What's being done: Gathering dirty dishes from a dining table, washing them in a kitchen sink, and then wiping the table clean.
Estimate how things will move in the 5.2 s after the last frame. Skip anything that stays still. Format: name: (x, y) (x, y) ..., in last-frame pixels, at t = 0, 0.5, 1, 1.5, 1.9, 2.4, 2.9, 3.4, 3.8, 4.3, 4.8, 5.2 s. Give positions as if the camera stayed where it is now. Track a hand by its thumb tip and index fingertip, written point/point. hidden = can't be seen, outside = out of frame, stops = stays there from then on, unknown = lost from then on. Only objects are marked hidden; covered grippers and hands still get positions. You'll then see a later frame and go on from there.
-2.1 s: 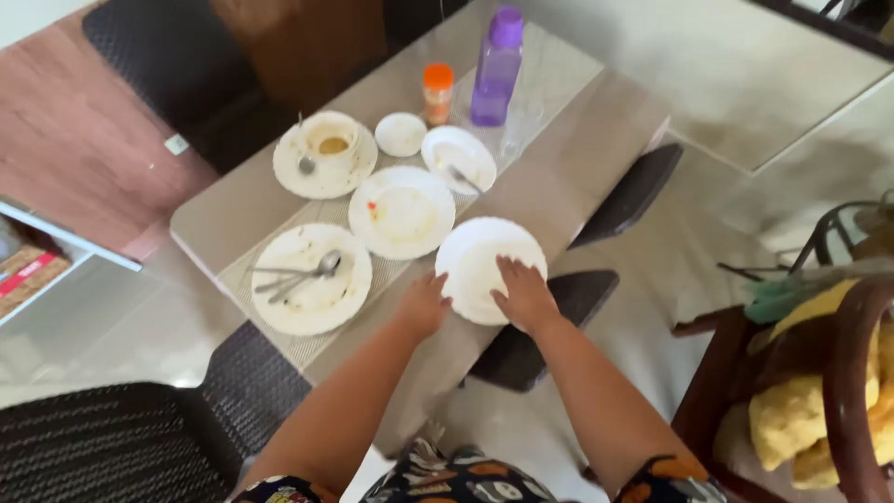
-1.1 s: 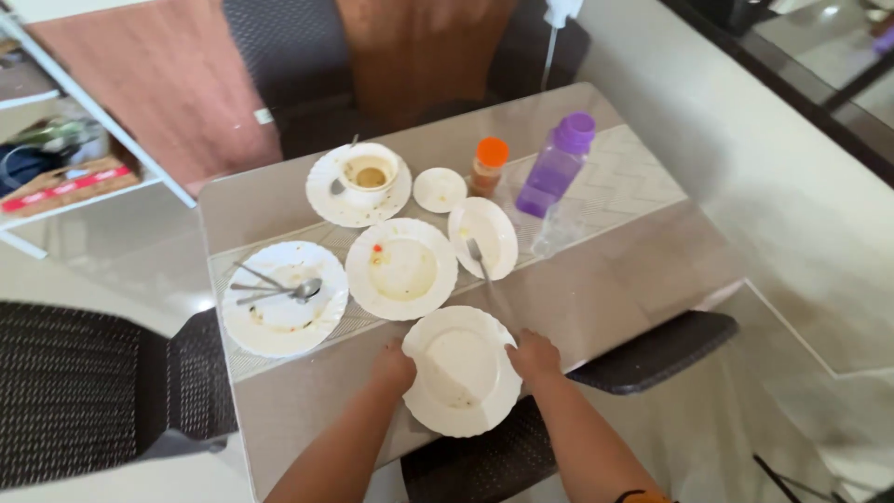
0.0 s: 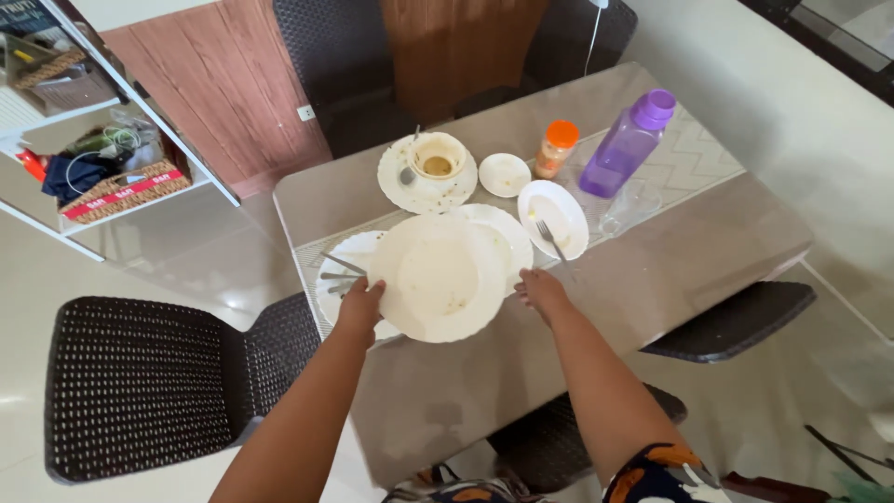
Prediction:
white scalloped plate, lightly soiled: (439, 277) (448, 252) (465, 252) (473, 264) (476, 272) (483, 289) (487, 276) stops
white plate with dark food specks: (349, 284) (349, 284) (349, 284) (349, 284) (349, 284) (349, 284) (349, 284) (349, 284) (374, 283) (379, 281) (375, 281) (400, 256)
bunch of metal spoons and forks: (344, 272) (344, 272) (344, 272) (344, 272) (344, 272) (344, 272) (344, 272) (357, 283) (374, 279) (372, 255) (353, 250) (378, 227)
left hand: (382, 279)/(376, 278) (398, 249)/(384, 250) (418, 258)/(406, 246) (420, 265)/(414, 258) (424, 271)/(418, 265) (424, 292)/(422, 282) (351, 302)/(356, 292) (336, 286)/(346, 267) (355, 272)/(358, 268) (352, 265)/(348, 266) (340, 265)/(334, 267) (367, 241)/(361, 243)
right hand: (520, 271)/(524, 275) (499, 240)/(508, 240) (512, 251)/(523, 248) (516, 263)/(532, 264) (513, 275)/(533, 275) (530, 289)/(541, 293) (517, 270)/(517, 270) (417, 280)/(417, 276) (403, 275)/(412, 262) (407, 279)/(429, 260) (403, 279)/(419, 268) (439, 255)/(452, 244)

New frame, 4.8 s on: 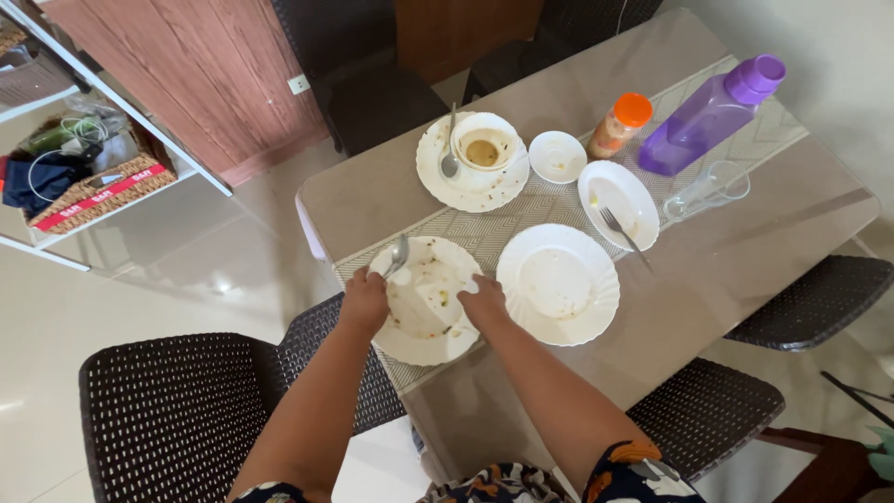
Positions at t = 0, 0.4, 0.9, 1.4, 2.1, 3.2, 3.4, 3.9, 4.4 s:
white plate with dark food specks: (426, 299) (459, 275) (543, 285) (554, 284) (542, 272) stops
bunch of metal spoons and forks: (394, 260) (424, 233) (498, 239) (511, 237) (590, 215) (611, 223) (612, 216) (626, 209) (626, 209)
left hand: (384, 282)/(377, 284) (415, 255)/(407, 255) (492, 260)/(484, 269) (506, 263)/(503, 273) (581, 253)/(568, 232) (569, 247)/(565, 239) (536, 243)/(533, 238) (463, 193)/(451, 189) (462, 154)/(435, 156)
right hand: (459, 296)/(472, 278) (503, 270)/(514, 253) (587, 277)/(610, 261) (593, 275)/(609, 259) (601, 234)/(592, 237) (634, 239)/(629, 232) (624, 234)/(615, 222) (512, 172)/(515, 153) (503, 157)/(518, 133)

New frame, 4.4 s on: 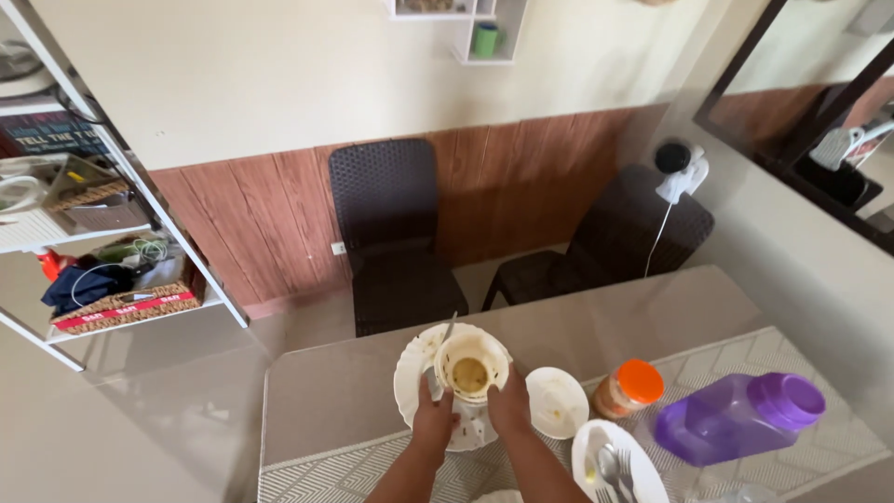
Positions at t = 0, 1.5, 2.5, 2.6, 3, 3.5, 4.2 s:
white scalloped plate with crumbs on rim: (450, 391) (450, 391) (450, 391) (450, 391) (453, 393) (464, 396) (488, 426)
white bowl with leftover broth: (471, 367) (413, 468) (368, 502) stops
metal spoon: (437, 363) (437, 363) (437, 363) (437, 363) (436, 369) (447, 372) (471, 397)
left hand: (448, 386)/(423, 375) (387, 489)/(369, 467) (383, 486)/(346, 459) (405, 468)/(384, 436) (407, 409)/(376, 394) (414, 418)/(409, 407) (432, 434)/(423, 429)
right hand: (493, 385)/(513, 362) (458, 471)/(469, 450) (495, 448)/(494, 430) (490, 431)/(492, 413) (491, 378)/(508, 358) (526, 388)/(526, 379) (551, 419)/(558, 410)

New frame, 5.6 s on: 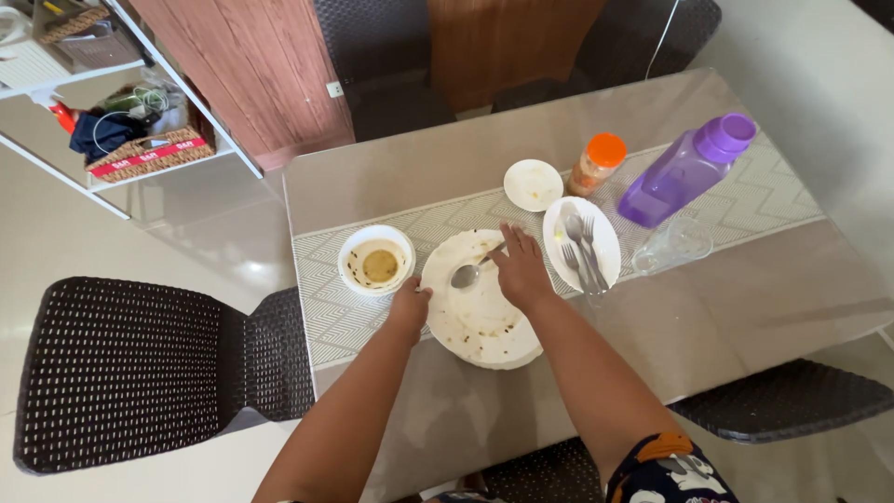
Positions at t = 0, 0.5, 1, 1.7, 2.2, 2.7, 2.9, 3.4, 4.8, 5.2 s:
small white saucer: (532, 184) (532, 184) (532, 184) (532, 184) (528, 182) (525, 174) (513, 188) (497, 280) (476, 277) (476, 277)
metal spoon: (476, 267) (491, 277) (504, 271) (588, 238) (594, 230) stops
left hand: (429, 289)/(422, 280) (445, 291)/(439, 280) (444, 293)/(429, 281) (529, 244)/(524, 230) (510, 204)/(493, 203) (501, 199)/(500, 204) (482, 207)/(477, 209) (464, 269)/(462, 268) (361, 246)/(358, 252) (354, 244)/(358, 261)
right hand: (501, 266)/(491, 256) (512, 268)/(508, 264) (519, 278)/(525, 274) (603, 250)/(598, 255) (583, 235)/(579, 228) (562, 226)/(559, 220) (559, 213)/(558, 210) (528, 245)/(524, 238) (417, 240)/(425, 236) (401, 234)/(419, 240)

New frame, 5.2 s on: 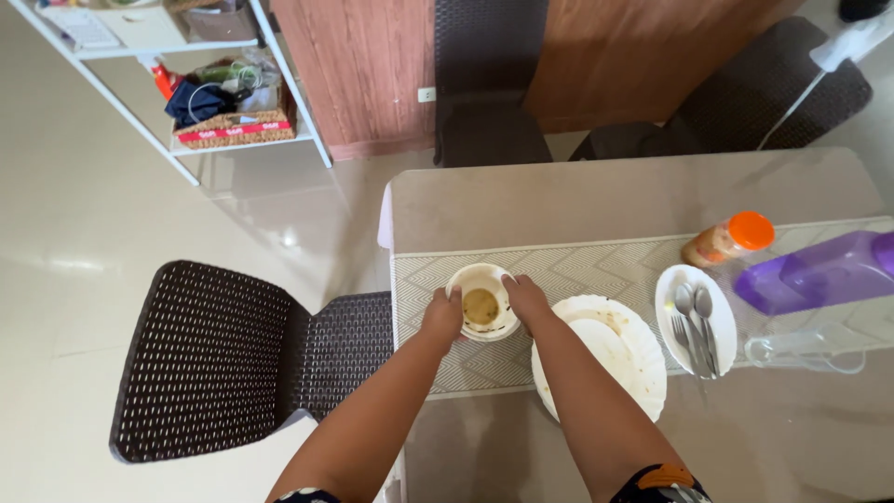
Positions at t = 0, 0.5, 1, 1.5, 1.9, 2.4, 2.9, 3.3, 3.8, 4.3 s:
white bowl with leftover broth: (483, 302) (564, 306) (632, 359) (645, 365) stops
white oval dish: (696, 320) (696, 320) (696, 320) (696, 320) (667, 303) (644, 314) (655, 313) (661, 316) (697, 344) (645, 324)
bunch of metal spoons and forks: (696, 324) (696, 324) (696, 324) (696, 324) (696, 324) (662, 322) (672, 322) (678, 327) (720, 362) (677, 336)
metal spoon: (705, 320) (705, 320) (705, 320) (705, 320) (705, 320) (675, 302) (685, 303) (691, 318) (732, 353) (693, 335)
metal fork: (684, 342) (684, 342) (684, 342) (684, 342) (684, 342) (655, 340) (667, 342) (668, 350) (705, 383) hidden
left hand: (462, 284)/(456, 297) (516, 278)/(515, 286) (573, 314)/(552, 314) (604, 309)/(592, 291) (650, 297)/(620, 284) (613, 303)/(595, 282) (611, 296)/(611, 291) (612, 299)/(609, 280) (576, 299)/(570, 293) (659, 362)/(638, 318)
right hand: (498, 274)/(510, 279) (580, 278)/(582, 289) (633, 323)/(633, 339) (655, 327)/(649, 326) (669, 307)/(677, 295) (662, 311)/(678, 294) (684, 312)/(689, 294) (696, 297)/(687, 298) (740, 333)/(728, 332) (688, 327)/(676, 325)

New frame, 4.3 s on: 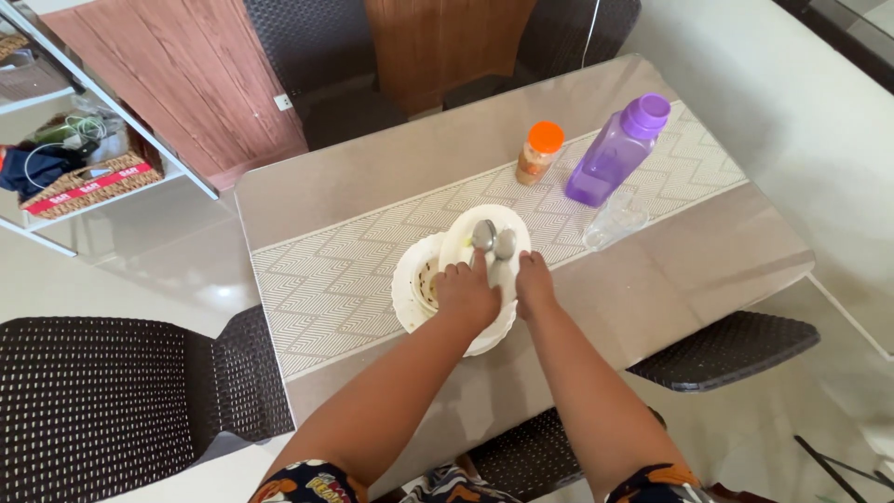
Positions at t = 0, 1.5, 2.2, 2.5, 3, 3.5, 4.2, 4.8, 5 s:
white scalloped plate with crumbs on rim: (444, 299) (444, 299) (444, 299) (444, 299) (444, 299) (461, 310) (441, 325) (313, 433) (221, 502)
white bowl with leftover broth: (432, 286) (450, 287) (444, 263) (452, 281) (463, 288) (456, 290) (432, 297) (285, 408) (173, 477)
white oval dish: (485, 257) (533, 272) (488, 277) (459, 276) (463, 280) (453, 282) (432, 289) (311, 364) (229, 406)
bunch of metal spoons and forks: (486, 256) (435, 304) (427, 282) (436, 299) (447, 302) (440, 307) (417, 317) (265, 443) outside
left hand: (500, 288)/(478, 253) (428, 289)/(415, 281) (409, 261)/(409, 258) (425, 284)/(421, 278) (442, 281)/(428, 276) (435, 271)/(395, 268) (419, 284)/(374, 282) (274, 370)/(251, 363) (183, 412)/(172, 401)
right hand: (521, 249)/(520, 252) (569, 258)/(568, 260) (515, 256)/(515, 256) (494, 265)/(492, 268) (503, 255)/(506, 266) (482, 270)/(504, 270) (463, 270)/(486, 271) (361, 319)/(392, 304) (279, 353)/(329, 328)

